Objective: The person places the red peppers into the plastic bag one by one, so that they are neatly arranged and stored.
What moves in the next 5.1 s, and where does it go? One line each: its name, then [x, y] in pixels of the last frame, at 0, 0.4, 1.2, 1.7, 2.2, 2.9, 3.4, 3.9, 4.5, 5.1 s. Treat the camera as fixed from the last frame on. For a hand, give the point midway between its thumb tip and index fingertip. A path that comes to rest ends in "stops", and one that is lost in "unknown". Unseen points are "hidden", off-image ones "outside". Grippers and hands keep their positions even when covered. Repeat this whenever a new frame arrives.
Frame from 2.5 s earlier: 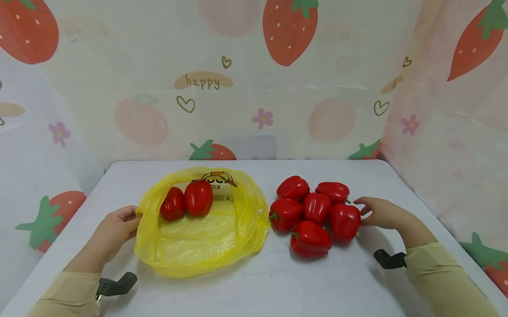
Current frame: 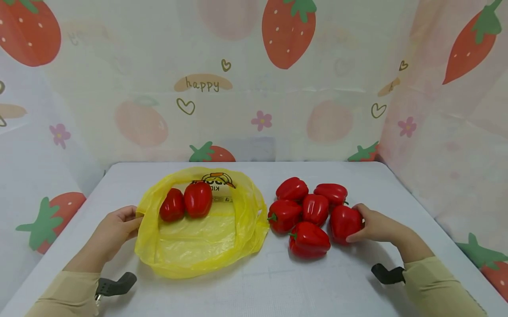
red bell pepper: [345, 224] [345, 224] [345, 222] [349, 219] [356, 205] [326, 184] [292, 178] [253, 187] [224, 195] [220, 201]
right hand: [338, 221] [338, 217] [338, 218] [343, 216] [349, 204] [322, 184] [289, 179] [253, 185] [227, 194] [223, 198]

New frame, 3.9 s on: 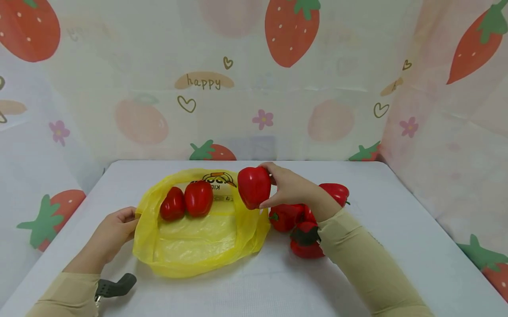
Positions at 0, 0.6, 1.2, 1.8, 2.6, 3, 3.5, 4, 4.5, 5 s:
red bell pepper: [254, 187] [225, 195] [221, 201] [225, 205] [224, 204] stops
right hand: [254, 185] [228, 193] [224, 197] [226, 201] [226, 201] [228, 197] [231, 204] [234, 203] [241, 193] [254, 181]

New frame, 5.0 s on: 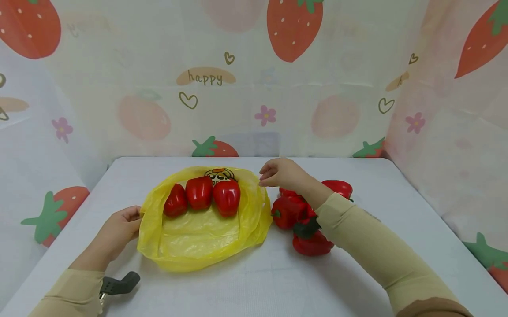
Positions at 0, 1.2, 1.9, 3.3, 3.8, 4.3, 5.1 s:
red bell pepper: [337, 189] [337, 189] [336, 194] [353, 204] stops
right hand: [256, 178] [324, 174] [329, 187] [351, 193] [353, 191] [349, 200] [343, 199]

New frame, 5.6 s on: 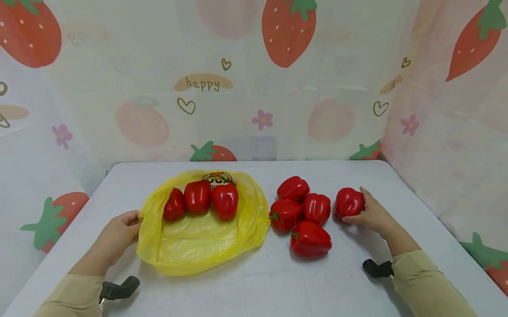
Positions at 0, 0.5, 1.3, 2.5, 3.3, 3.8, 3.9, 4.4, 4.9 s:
red bell pepper: [349, 204] [349, 203] [348, 186] [278, 169] [218, 189] [189, 206] [185, 208] [179, 220] [178, 227]
left hand: [157, 216] [156, 216] [153, 216] [146, 213] unknown
right hand: [341, 200] [341, 201] [341, 185] [275, 167] [219, 184] [192, 201] [189, 202] [183, 213] [182, 221]

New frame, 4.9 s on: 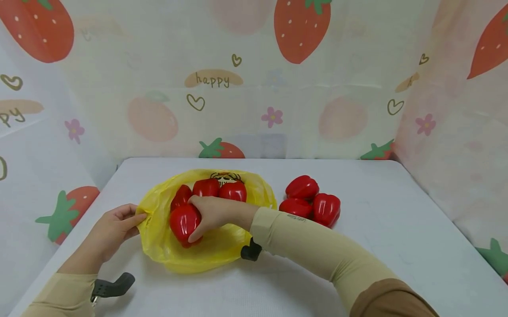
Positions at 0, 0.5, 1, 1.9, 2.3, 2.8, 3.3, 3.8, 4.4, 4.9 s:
right hand: [190, 218] [189, 220] [189, 219] [191, 220] [196, 210] [211, 197] [239, 187] [273, 180] [304, 182] [321, 193]

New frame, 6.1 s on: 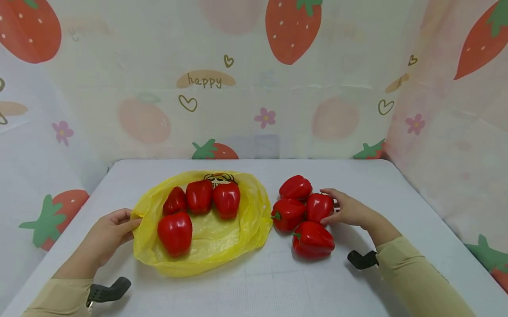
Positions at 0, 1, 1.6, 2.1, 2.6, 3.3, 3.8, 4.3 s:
red bell pepper: [320, 208] [322, 204] [322, 205] [322, 204] [322, 202] [322, 191] [316, 181] [298, 176]
right hand: [313, 202] [316, 199] [317, 199] [317, 200] [317, 200] [317, 189] [310, 180] [294, 175]

